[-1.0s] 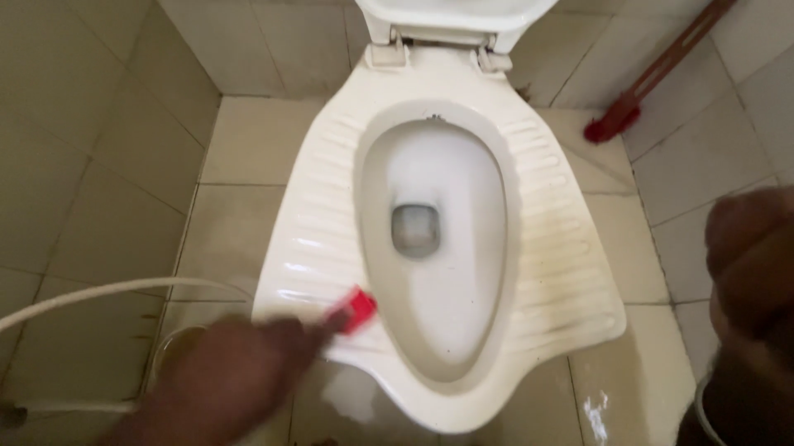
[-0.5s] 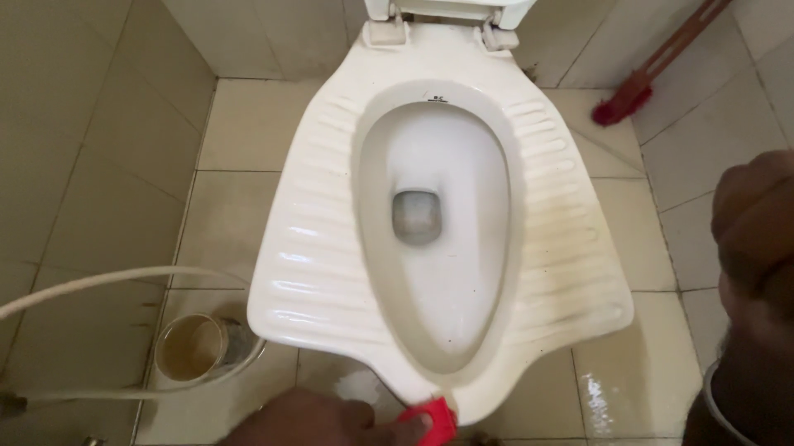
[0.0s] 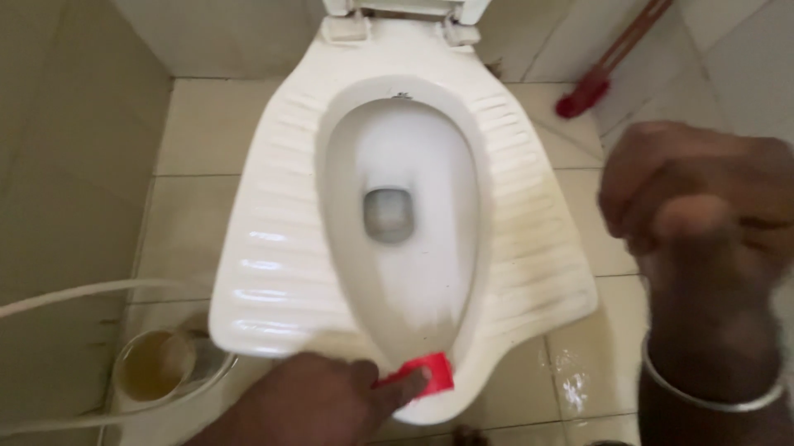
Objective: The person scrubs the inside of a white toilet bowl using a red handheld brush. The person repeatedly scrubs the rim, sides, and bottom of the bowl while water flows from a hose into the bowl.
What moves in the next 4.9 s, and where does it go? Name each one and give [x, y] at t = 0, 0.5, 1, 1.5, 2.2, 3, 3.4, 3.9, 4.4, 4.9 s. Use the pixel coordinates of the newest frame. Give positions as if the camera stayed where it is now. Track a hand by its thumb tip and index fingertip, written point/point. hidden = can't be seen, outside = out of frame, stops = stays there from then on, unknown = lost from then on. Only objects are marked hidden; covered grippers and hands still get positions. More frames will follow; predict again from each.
small red scrub brush: [428, 374] [470, 359] [483, 332] [490, 250] [474, 283] [432, 371] [431, 350] [426, 353] [452, 326] [471, 307]
left hand: [359, 414]/[403, 366] [408, 388]/[446, 356] [438, 347]/[451, 339] [450, 285]/[468, 252] [442, 310]/[450, 310] [376, 387]/[397, 383] [384, 364]/[389, 368] [373, 370]/[377, 371] [399, 357]/[402, 353] [453, 305]/[460, 313]
right hand: [690, 209]/[646, 244] [512, 141]/[534, 172] [520, 144]/[533, 170] [523, 145]/[536, 170] [523, 142]/[534, 169] [524, 139]/[534, 167] [525, 138]/[534, 165] [526, 136]/[538, 163] [527, 137]/[541, 167] [533, 132]/[542, 161]

